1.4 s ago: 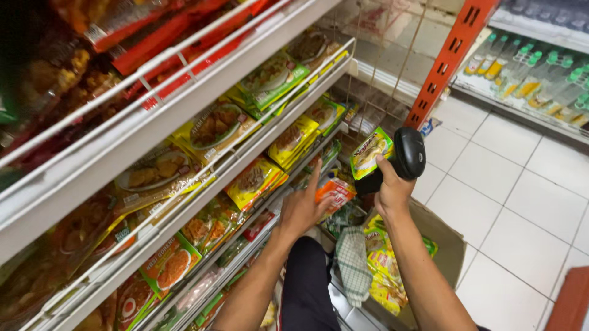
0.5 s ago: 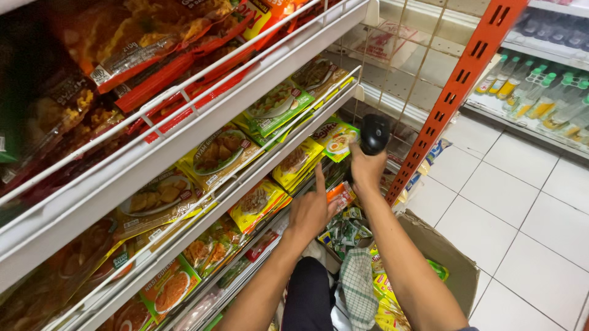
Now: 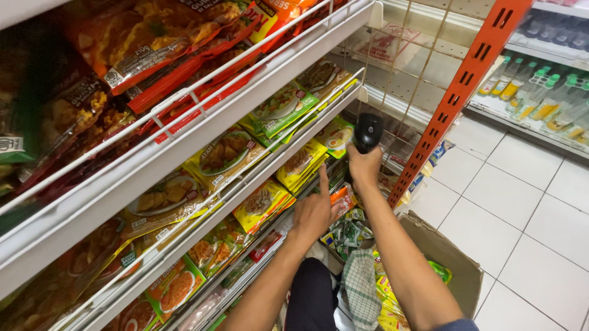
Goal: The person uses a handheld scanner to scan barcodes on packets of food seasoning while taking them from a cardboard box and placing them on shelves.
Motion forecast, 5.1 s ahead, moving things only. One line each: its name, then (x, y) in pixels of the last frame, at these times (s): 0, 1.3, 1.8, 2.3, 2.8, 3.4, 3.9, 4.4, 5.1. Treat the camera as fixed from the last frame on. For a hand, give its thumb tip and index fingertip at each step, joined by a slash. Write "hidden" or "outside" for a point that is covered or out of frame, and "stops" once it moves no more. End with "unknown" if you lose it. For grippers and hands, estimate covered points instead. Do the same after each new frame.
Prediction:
black handheld barcode scanner: (367, 133) (404, 282) (402, 328) outside (392, 304) (402, 299) (404, 298) (427, 318) (403, 324)
orange Taburi seasoning packet: (342, 200) (371, 272) (357, 282) (357, 283) (336, 284) (336, 281) (365, 288) (349, 288) (361, 299)
green and white checkered cloth: (360, 289) (360, 289) (364, 285) (368, 281) (371, 279) (374, 282) (380, 300) (394, 310) outside
left hand: (341, 206)/(317, 165) (359, 280)/(343, 264) (345, 283)/(359, 279) (339, 282)/(356, 278) (329, 289)/(334, 280) (325, 283)/(333, 276) (363, 300)/(369, 291) (342, 294)/(346, 282) (347, 295)/(354, 295)
right hand: (348, 144)/(355, 143) (380, 292)/(392, 283) outside/(387, 330) outside (379, 309)/(381, 308) (386, 304)/(389, 302) (380, 303)/(387, 301) (403, 322)/(414, 306) outside

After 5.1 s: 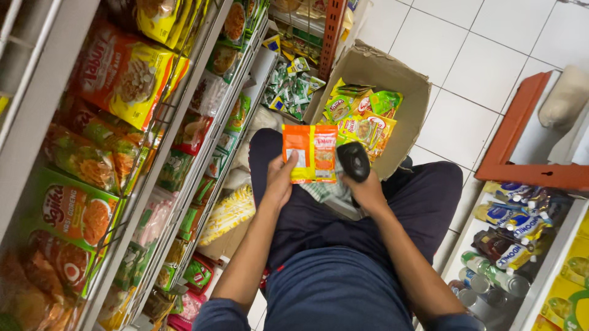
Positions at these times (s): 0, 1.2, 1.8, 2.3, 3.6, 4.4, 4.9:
black handheld barcode scanner: (353, 163) (360, 158) (360, 152) (297, 142) (183, 71) (353, 154) (394, 155)
orange Taburi seasoning packet: (310, 154) (307, 143) (322, 150) (258, 136) (150, 83) (119, 102) (119, 102)
green and white checkered cloth: (328, 189) hidden hidden hidden (274, 208) (306, 137) (320, 152)
left hand: (295, 154)/(303, 152) (307, 155)/(306, 147) (297, 171)/(298, 161) (225, 192)/(209, 169) (177, 153)/(135, 132) (328, 173)/(328, 157) (343, 159)/(342, 149)
right hand: (343, 179)/(346, 173) (337, 165)/(346, 157) (338, 170)/(336, 142) (274, 167)/(281, 134) (171, 103)/(178, 85) (338, 160)/(340, 156) (381, 161)/(380, 160)

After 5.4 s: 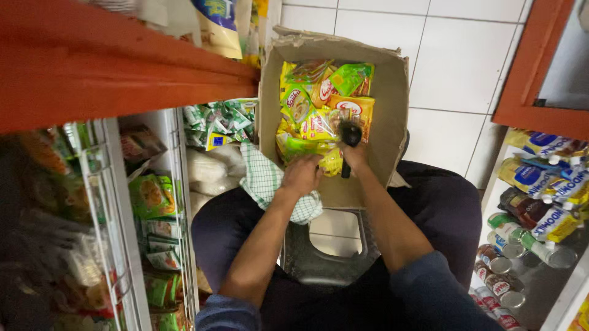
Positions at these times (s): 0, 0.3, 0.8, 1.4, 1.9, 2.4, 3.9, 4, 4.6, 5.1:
black handheld barcode scanner: (349, 134) (348, 129) (342, 116) (337, 133) (348, 180) (383, 303) outside outside outside (402, 329)
yellow Racik seasoning packets: (329, 158) (329, 158) (329, 158) (333, 162) (325, 147) (317, 237) outside outside (283, 305) (318, 322)
small bright green seasoning packet: (294, 147) (294, 147) (302, 141) (295, 150) (291, 174) hidden hidden hidden hidden hidden
left hand: (323, 170)/(321, 157) (318, 159)/(317, 150) (319, 158)/(318, 147) (320, 155)/(316, 147) (319, 172)/(310, 151) (313, 248)/(335, 229) (302, 318)/(317, 293) (301, 313)/(316, 289) (274, 316)/(287, 289) (300, 317)/(303, 293)
right hand: (339, 143)/(342, 145) (337, 140)/(342, 137) (340, 128)/(348, 117) (335, 146)/(338, 136) (335, 199)/(341, 176) (360, 325)/(361, 287) outside/(367, 330) outside outside outside/(378, 320)

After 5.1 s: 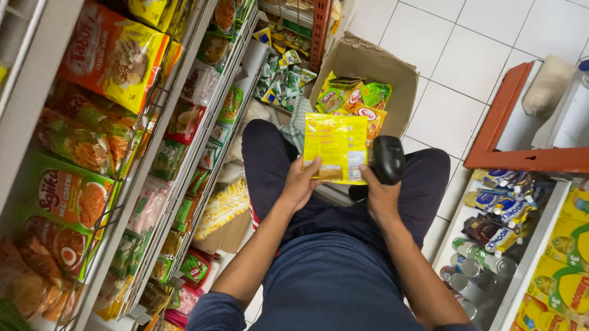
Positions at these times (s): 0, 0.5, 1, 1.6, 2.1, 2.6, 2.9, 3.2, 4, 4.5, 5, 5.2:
black handheld barcode scanner: (387, 160) (398, 152) (369, 152) (337, 173) (345, 144) (316, 144) (361, 137) (349, 154) (360, 150) (388, 145) (356, 154) (379, 145)
green and white checkered cloth: (296, 124) (296, 124) (296, 124) (296, 124) (296, 124) (306, 113) (324, 130) (324, 145) hidden hidden hidden (340, 138)
yellow Racik seasoning packets: (335, 148) (341, 141) (317, 132) (303, 127) (280, 129) (277, 132) (283, 130) (311, 128) (318, 142) (291, 133) (315, 148) (297, 139)
left hand: (319, 160)/(323, 152) (310, 152)/(318, 145) (307, 145)/(310, 143) (296, 142)/(299, 141) (276, 145)/(278, 141) (276, 147)/(276, 142) (283, 146)/(286, 144) (312, 154)/(311, 147) (304, 157)/(306, 151) (283, 151)/(274, 134) (303, 156)/(307, 154) (293, 152)/(296, 152)
right hand: (362, 167)/(372, 159) (372, 161)/(382, 151) (351, 160)/(351, 160) (324, 187)/(329, 187) (333, 155)/(334, 152) (312, 154)/(315, 147) (345, 149)/(348, 139) (332, 164)/(338, 147) (343, 159)/(347, 145) (362, 151)/(372, 140) (339, 165)/(346, 153) (355, 152)/(363, 145)

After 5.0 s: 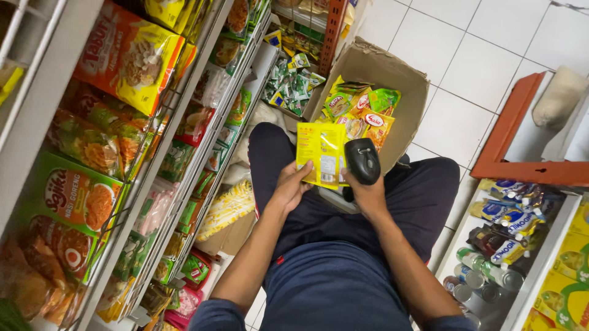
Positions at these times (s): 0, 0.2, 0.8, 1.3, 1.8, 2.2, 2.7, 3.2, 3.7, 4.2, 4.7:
black handheld barcode scanner: (363, 162) (386, 154) (353, 167) (366, 141) (346, 161) (355, 150) (330, 150) (339, 150) (339, 150) (337, 149) (343, 143)
green and white checkered cloth: hidden (349, 147) (323, 141) (337, 106) (312, 165) stops
yellow Racik seasoning packets: (321, 154) (303, 144) (291, 140) (285, 134) (301, 144) (313, 145) (300, 143) (299, 147) (302, 149) (299, 152) (297, 146)
left hand: (308, 162)/(313, 160) (299, 158)/(302, 157) (282, 157)/(291, 152) (275, 152)/(283, 147) (291, 160)/(299, 156) (302, 160)/(307, 155) (294, 156)/(314, 149) (291, 158)/(307, 146) (296, 164)/(307, 155) (289, 161)/(306, 154) (287, 157)/(304, 150)
right hand: (344, 172)/(352, 161) (361, 160)/(369, 153) (338, 180)/(343, 170) (348, 151)/(352, 137) (337, 167)/(337, 163) (338, 164)/(344, 147) (317, 167)/(318, 152) (314, 167)/(322, 159) (318, 165)/(325, 160) (319, 166)/(324, 153) (321, 160)/(329, 144)

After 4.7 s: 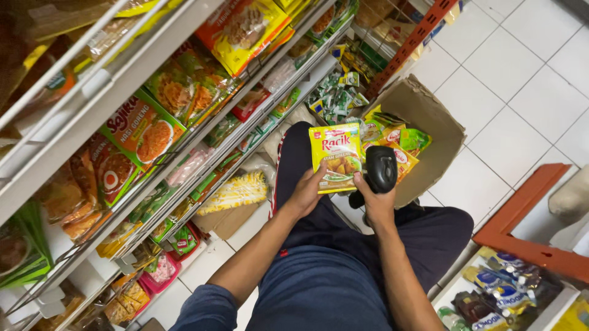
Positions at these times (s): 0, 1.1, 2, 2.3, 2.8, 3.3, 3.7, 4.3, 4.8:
black handheld barcode scanner: (380, 169) (388, 120) outside outside outside (394, 85) (425, 180) (384, 177) (357, 172)
green and white checkered cloth: (347, 178) (347, 178) (347, 178) (347, 178) (347, 178) (347, 178) (361, 153) (344, 167) (343, 180)
yellow Racik seasoning packets: (336, 157) (326, 86) outside outside outside hidden hidden hidden hidden
left hand: (324, 164)/(339, 164) (301, 135)/(281, 103) (226, 36)/outside (243, 40)/outside (253, 45)/outside (368, 100)/(372, 72) (366, 167)/(370, 153) (358, 175)/(363, 167) (358, 172)/(359, 164)
right hand: (355, 177)/(366, 166) (349, 131)/(365, 112) outside outside outside (367, 90)/(375, 74) (408, 174)/(410, 174) (374, 179)/(374, 179) (352, 178)/(359, 171)

